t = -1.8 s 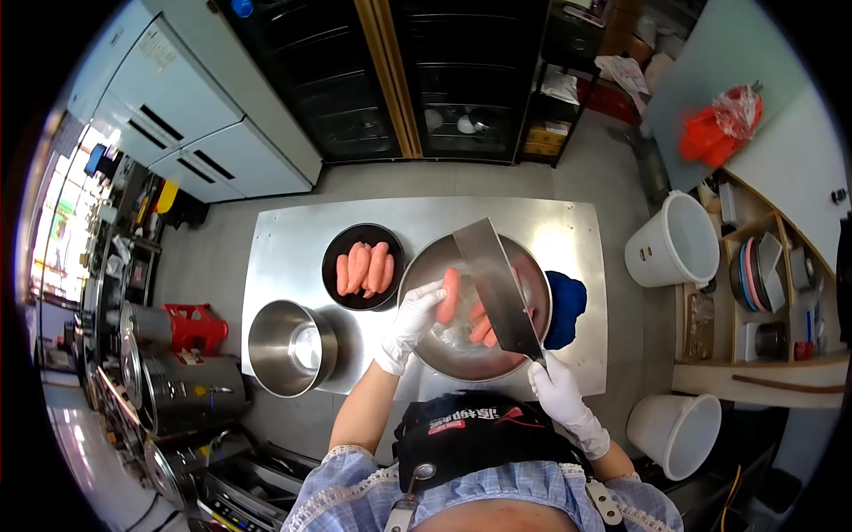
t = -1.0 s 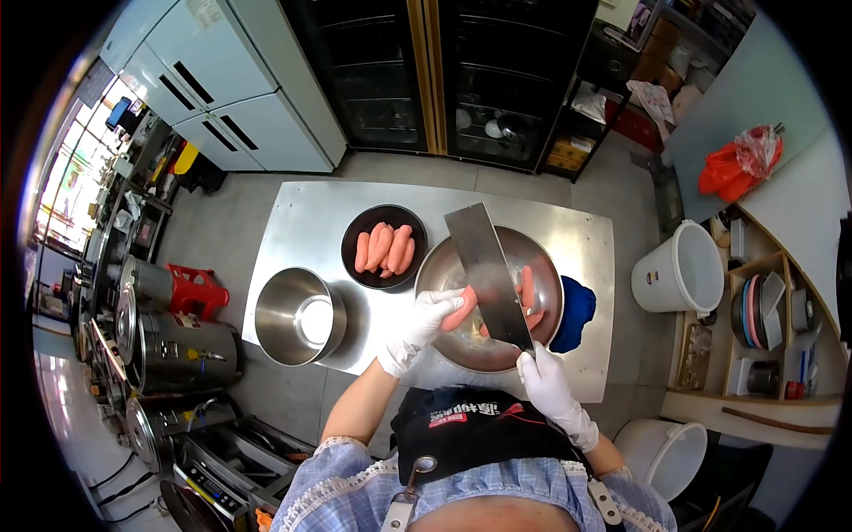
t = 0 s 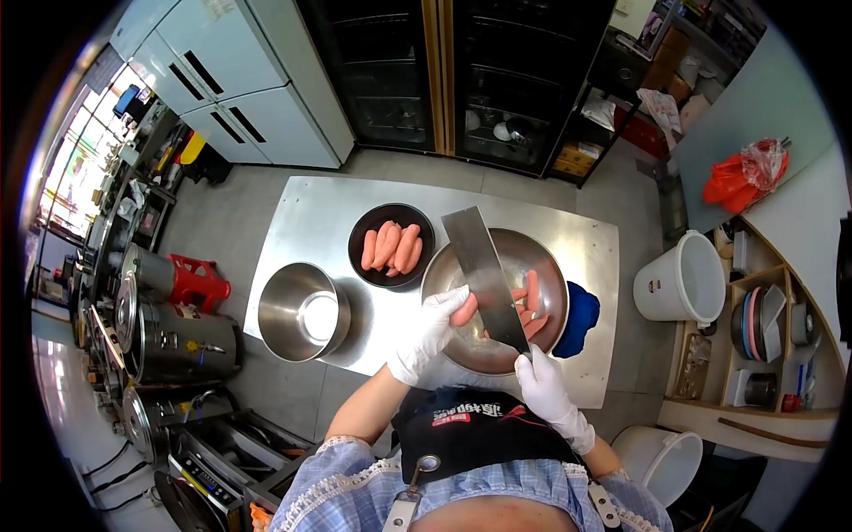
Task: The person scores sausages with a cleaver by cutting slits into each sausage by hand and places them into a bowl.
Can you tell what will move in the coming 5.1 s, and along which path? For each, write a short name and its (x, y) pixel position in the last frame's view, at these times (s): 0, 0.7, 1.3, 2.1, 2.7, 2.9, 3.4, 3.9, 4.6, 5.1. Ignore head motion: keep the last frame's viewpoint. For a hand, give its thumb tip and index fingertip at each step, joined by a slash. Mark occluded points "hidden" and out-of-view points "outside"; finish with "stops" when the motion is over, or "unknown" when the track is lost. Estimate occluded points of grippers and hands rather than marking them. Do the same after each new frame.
steel cleaver: (485, 277) (484, 283) (479, 287) (494, 277) (475, 294) (475, 295) (472, 286) stops
pink sausage: (463, 310) (458, 293) (459, 301) (443, 284) (435, 291) (433, 293) (442, 305) (439, 289) (445, 308) (443, 294)
left hand: (461, 289)/(475, 290) (453, 281)/(472, 271) (454, 283)/(473, 276) (440, 276)/(427, 253) (419, 266)/(431, 263) (420, 273)/(435, 273) (436, 288)/(450, 293) (431, 274)/(442, 271) (444, 283)/(466, 280) (439, 273)/(451, 269)

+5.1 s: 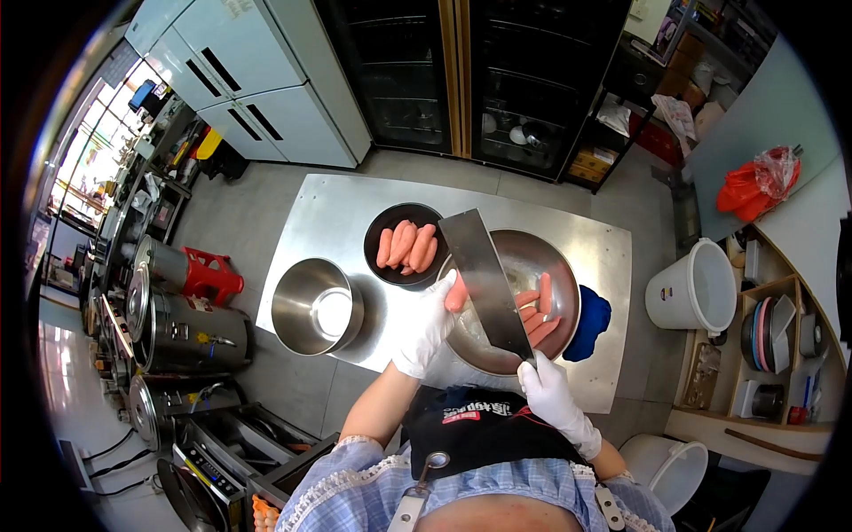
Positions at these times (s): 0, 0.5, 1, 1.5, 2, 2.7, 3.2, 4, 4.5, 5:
steel cleaver: (485, 281) (480, 280) (487, 268) (521, 264) (532, 272) (590, 284) (540, 284) (530, 274) (511, 289) (511, 289)
pink sausage: (457, 293) (462, 306) (475, 319) (402, 237) (415, 216) stops
pink sausage: (526, 298) (526, 298) (526, 298) (526, 298) (526, 298) (551, 297) (532, 286) (512, 300) (496, 296) (494, 292)
left hand: (453, 272)/(465, 268) (458, 279)/(472, 287) (476, 292)/(492, 294) (410, 245)/(413, 247) (406, 206)/(412, 197) (525, 305)/(525, 295) (490, 282)/(502, 281) (488, 286)/(502, 283) (475, 276)/(493, 277) (468, 287)/(499, 272)
right hand: (520, 368)/(522, 361) (516, 363)/(517, 358) (518, 354)/(518, 342) (542, 348)/(533, 338) (551, 354)/(544, 348) (589, 363)/(584, 362) (560, 366)/(557, 353) (549, 361)/(547, 355) (541, 371)/(540, 362) (544, 371)/(538, 354)

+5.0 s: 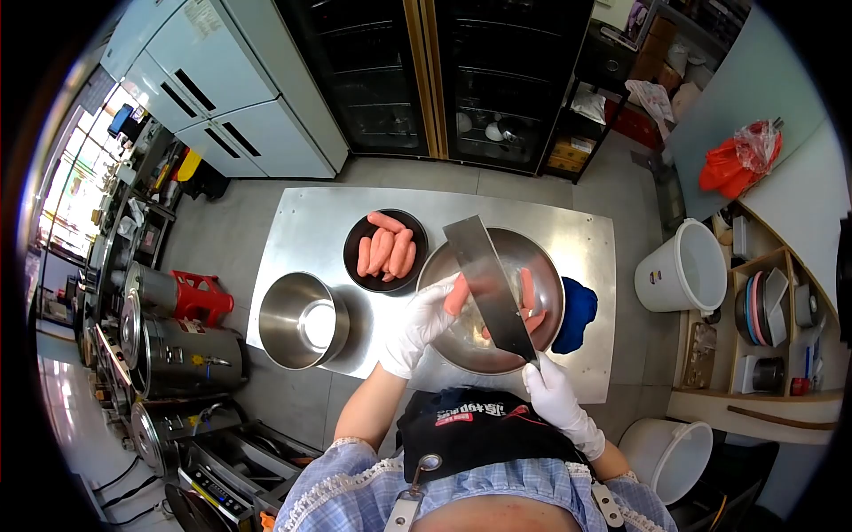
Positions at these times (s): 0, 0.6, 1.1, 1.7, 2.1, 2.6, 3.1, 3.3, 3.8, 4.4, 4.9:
steel cleaver: (490, 287) (489, 278) (484, 285) (486, 276) (501, 273) (480, 291) (474, 298) (473, 298) (475, 283) (474, 294) (473, 283)
pink sausage: (457, 295) (469, 313) (458, 297) (467, 305) (443, 285) (432, 291) (428, 299) (430, 300) (442, 307) (438, 297) (449, 314)
left hand: (444, 289)/(475, 272) (460, 304)/(473, 291) (454, 284)/(471, 268) (460, 293)/(476, 277) (445, 281)/(457, 277) (420, 280)/(431, 273) (418, 282)/(434, 281) (422, 287)/(435, 287) (436, 291)/(449, 294) (430, 277)/(448, 273) (443, 291)/(460, 288)

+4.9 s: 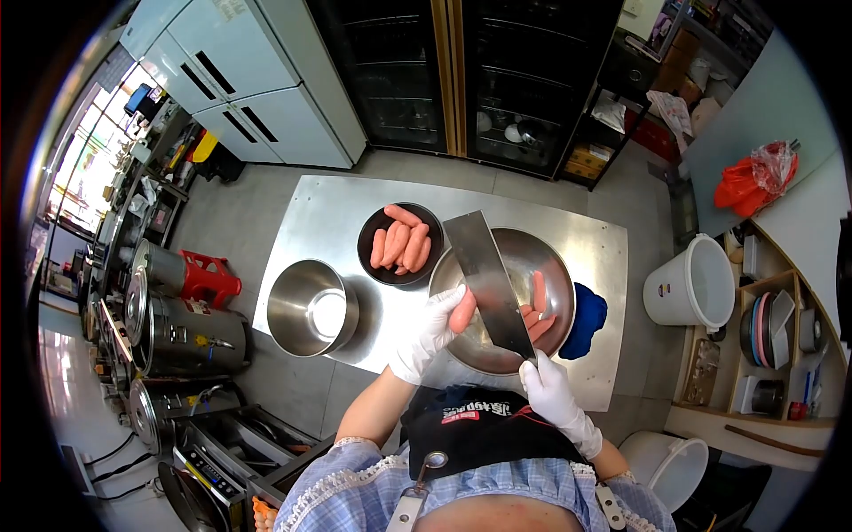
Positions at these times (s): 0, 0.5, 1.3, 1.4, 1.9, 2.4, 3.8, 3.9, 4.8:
steel cleaver: (487, 282) (491, 287) (488, 282) (494, 280) (556, 272) (573, 276) (518, 276) (514, 282) (503, 287)
pink sausage: (462, 311) (462, 296) (468, 309) (466, 298) (433, 237) (429, 250) stops
pink sausage: (526, 310) (526, 310) (526, 310) (526, 310) (526, 310) (529, 309) (492, 290) (490, 288) (481, 294)
left hand: (457, 288)/(474, 286) (460, 275)/(476, 274) (470, 281)/(486, 281) (462, 274)/(475, 276) (442, 244)/(442, 233) (517, 316)/(514, 310) (483, 286)/(492, 281) (476, 282)/(487, 280) (470, 286)/(489, 280)
right hand: (527, 364)/(522, 359) (527, 370)/(527, 363) (526, 364)/(521, 359) (526, 363)/(518, 356) (570, 352)/(562, 342) (579, 355)/(572, 346) (544, 359)/(541, 354) (543, 364)/(540, 356) (534, 369)/(534, 358)

